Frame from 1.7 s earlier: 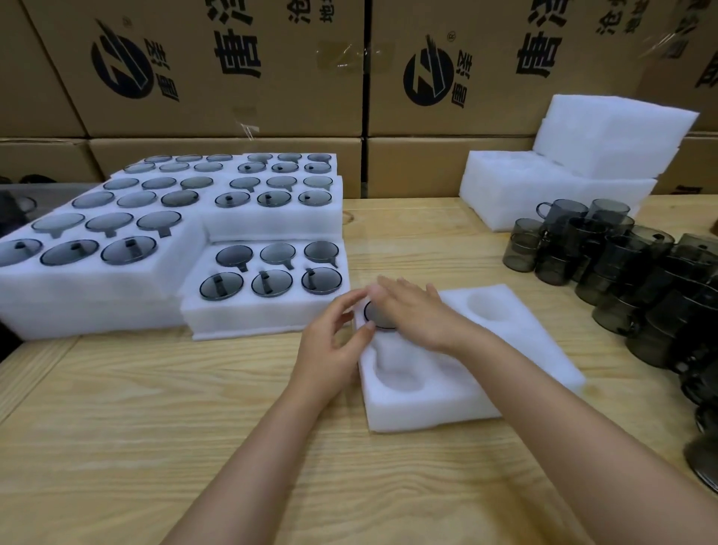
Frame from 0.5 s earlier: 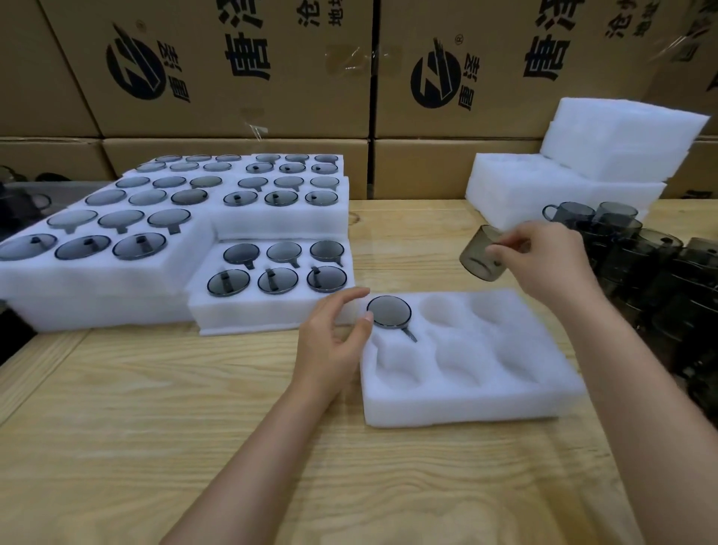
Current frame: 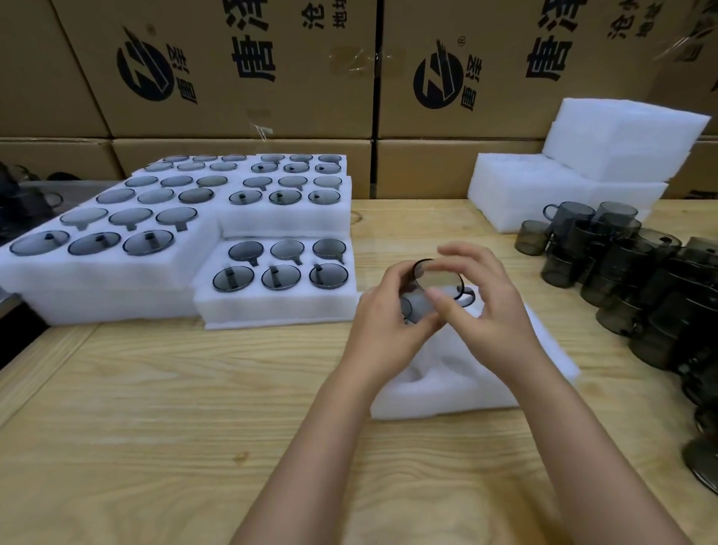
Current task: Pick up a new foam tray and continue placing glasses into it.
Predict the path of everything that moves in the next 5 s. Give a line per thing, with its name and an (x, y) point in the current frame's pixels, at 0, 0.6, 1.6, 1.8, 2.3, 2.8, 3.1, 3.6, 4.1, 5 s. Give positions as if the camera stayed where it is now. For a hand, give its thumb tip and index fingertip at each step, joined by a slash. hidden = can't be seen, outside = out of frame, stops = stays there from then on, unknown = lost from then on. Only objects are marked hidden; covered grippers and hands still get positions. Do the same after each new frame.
white foam tray: (466, 357) (466, 357) (466, 357) (466, 357) (466, 357) (466, 357) (462, 344) stops
smoky glass cup: (433, 288) (468, 275) (448, 293) (446, 294) (438, 297) (430, 301) (439, 300) stops
smoky glass cup: hidden hidden hidden hidden hidden hidden (584, 239) (577, 233) (558, 230) (383, 288)
left hand: (447, 308)/(427, 266) (441, 316)/(428, 258) (419, 315)/(438, 263) (424, 315)/(431, 265) (419, 308)/(417, 261) (391, 306)/(402, 275) (380, 329)/(363, 275) (376, 325)/(363, 278) (376, 324)/(364, 281) (376, 300)/(368, 274)
right hand: (423, 293)/(421, 270) (466, 266)/(486, 245) (435, 289)/(455, 264) (430, 296)/(451, 276) (419, 294)/(422, 267) (412, 301)/(423, 272) (502, 252)/(503, 237) (593, 241)/(601, 227) (571, 226)/(577, 230) (408, 299)/(396, 275)

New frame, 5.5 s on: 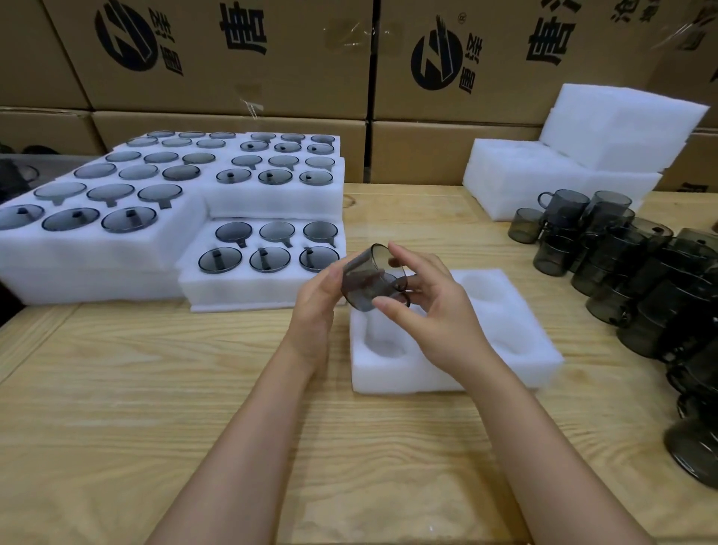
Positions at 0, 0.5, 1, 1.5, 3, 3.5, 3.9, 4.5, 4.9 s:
smoky glass cup: (374, 278) (415, 256) (487, 276) (483, 286) stops
smoky glass cup: hidden hidden hidden hidden (493, 229) (388, 264) (391, 275) (382, 285) (394, 299)
left hand: (356, 261)/(370, 260) (353, 272)/(378, 262) (372, 288)/(384, 279) (372, 289)/(383, 280) (383, 291)/(370, 251) (392, 289)/(378, 256) (398, 303)/(388, 246) (377, 272)/(385, 262) (360, 256)/(380, 260)
right hand: (374, 300)/(387, 242) (413, 269)/(430, 230) (478, 277)/(498, 246) (454, 255)/(474, 232) (489, 217)/(496, 218) (406, 257)/(403, 249) (399, 265)/(402, 244) (392, 277)/(389, 248) (398, 273)/(404, 278)

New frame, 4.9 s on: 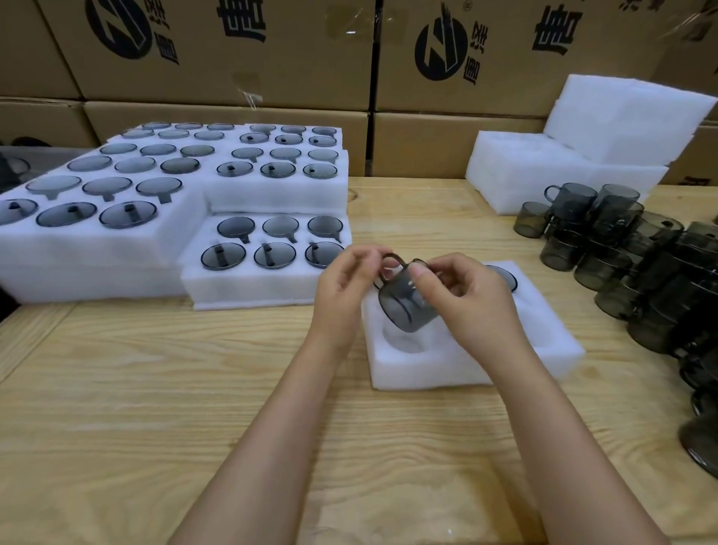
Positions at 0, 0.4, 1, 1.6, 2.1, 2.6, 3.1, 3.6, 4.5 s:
white foam tray: (468, 325) (468, 325) (468, 325) (468, 325) (471, 318) (470, 318) (471, 318) (478, 315) (478, 315)
smoky glass cup: (408, 297) (405, 321) hidden hidden (416, 317) stops
smoky glass cup: (560, 251) (560, 251) (560, 251) (560, 251) (561, 241) (545, 258) (490, 228) (444, 280) (474, 317)
left hand: (371, 252)/(392, 256) (392, 279)/(399, 279) (417, 278)/(425, 253) (412, 291)/(426, 273) (397, 305)/(413, 283) (398, 303)/(413, 285) (411, 299)/(413, 269) (426, 302)/(422, 265) (417, 301)/(421, 289)
right hand: (413, 269)/(417, 274) (382, 293)/(424, 301) (372, 305)/(363, 265) (380, 306)/(368, 268) (549, 249)/(559, 235) (545, 262)/(536, 268) (498, 239)/(498, 226) (439, 290)/(442, 289) (468, 314)/(460, 281)

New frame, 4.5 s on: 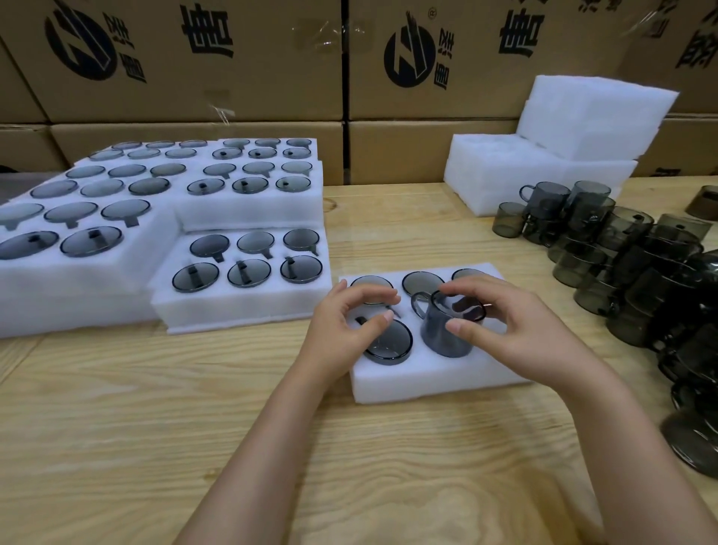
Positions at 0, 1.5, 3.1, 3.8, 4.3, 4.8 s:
smoky glass cup: hidden hidden hidden (544, 296) (488, 303) (517, 307)
left hand: (392, 312)/(397, 299) (452, 322)/(428, 300) unknown
right hand: (444, 323)/(434, 290) (558, 267)/(569, 247) unknown

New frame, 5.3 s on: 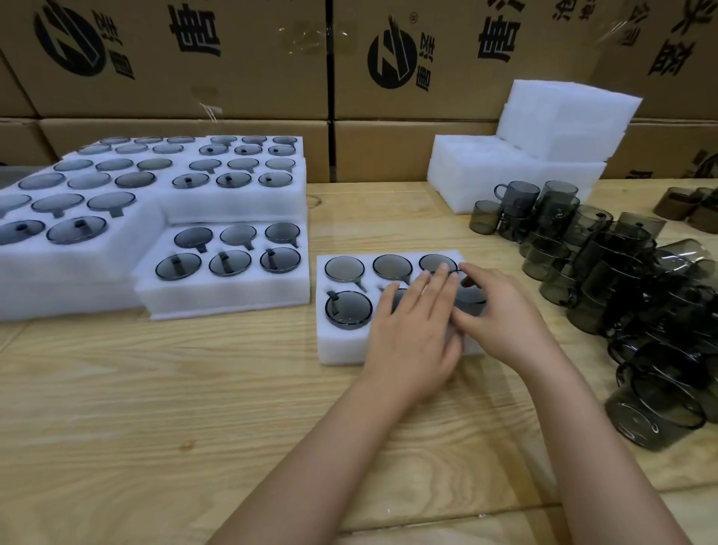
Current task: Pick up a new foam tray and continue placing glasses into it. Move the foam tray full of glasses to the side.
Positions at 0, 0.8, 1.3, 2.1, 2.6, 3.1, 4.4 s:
white foam tray: (408, 307) (408, 307) (404, 302) (228, 220) (216, 228) stops
white foam tray: (478, 158) (478, 158) (478, 158) (478, 158) (478, 158) (478, 158) (427, 128)
smoky glass cup: (467, 298) (338, 248) (266, 220) stops
left hand: (458, 325)/(452, 270) (456, 331)/(437, 282) (330, 306)/(303, 307) (142, 244)/(121, 252) (137, 257)/(121, 276) (380, 295)/(376, 283) (371, 285)/(379, 275)
right hand: (446, 303)/(451, 270) (425, 266)/(419, 255) (468, 292)/(464, 287) (304, 228)/(294, 197) (263, 246)/(299, 207) (403, 200)/(402, 193) (466, 216)/(461, 185)

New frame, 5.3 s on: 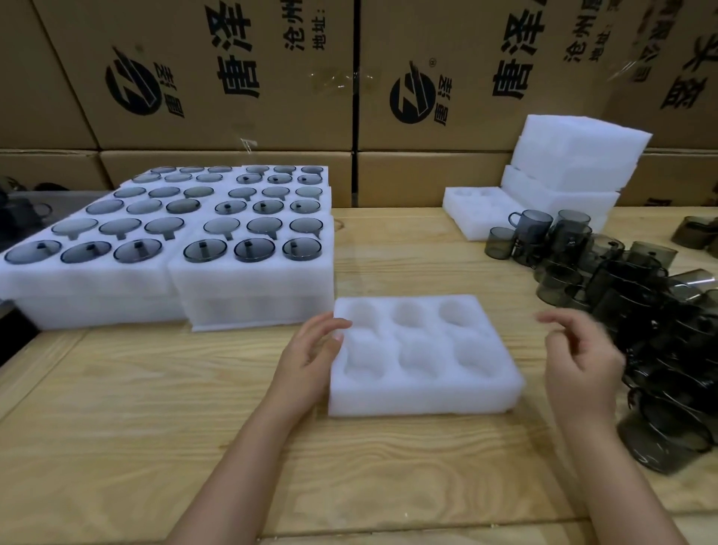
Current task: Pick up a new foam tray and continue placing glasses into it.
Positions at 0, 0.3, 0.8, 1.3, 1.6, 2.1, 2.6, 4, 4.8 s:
smoky glass cup: (616, 303) (615, 298) (600, 303) (379, 285) (342, 298) (366, 301) (363, 308) stops
smoky glass cup: (664, 432) (664, 432) (664, 432) (664, 432) (664, 432) (664, 432) (664, 432) (628, 424) (556, 351)
left hand: (339, 337)/(353, 327) (339, 332)/(354, 324) (342, 333)/(355, 323) (355, 340)/(340, 296) (345, 324)/(329, 292) (353, 333)/(337, 288) (351, 334)/(352, 294) (342, 323)/(325, 288) (340, 327)/(336, 298)
right hand: (552, 336)/(531, 320) (608, 311)/(629, 285) (596, 306)/(608, 300) (372, 297)/(371, 288) (336, 309)/(327, 296) (365, 304)/(368, 290) (346, 311)/(355, 286) (606, 440)/(629, 425) (540, 360)/(549, 360)

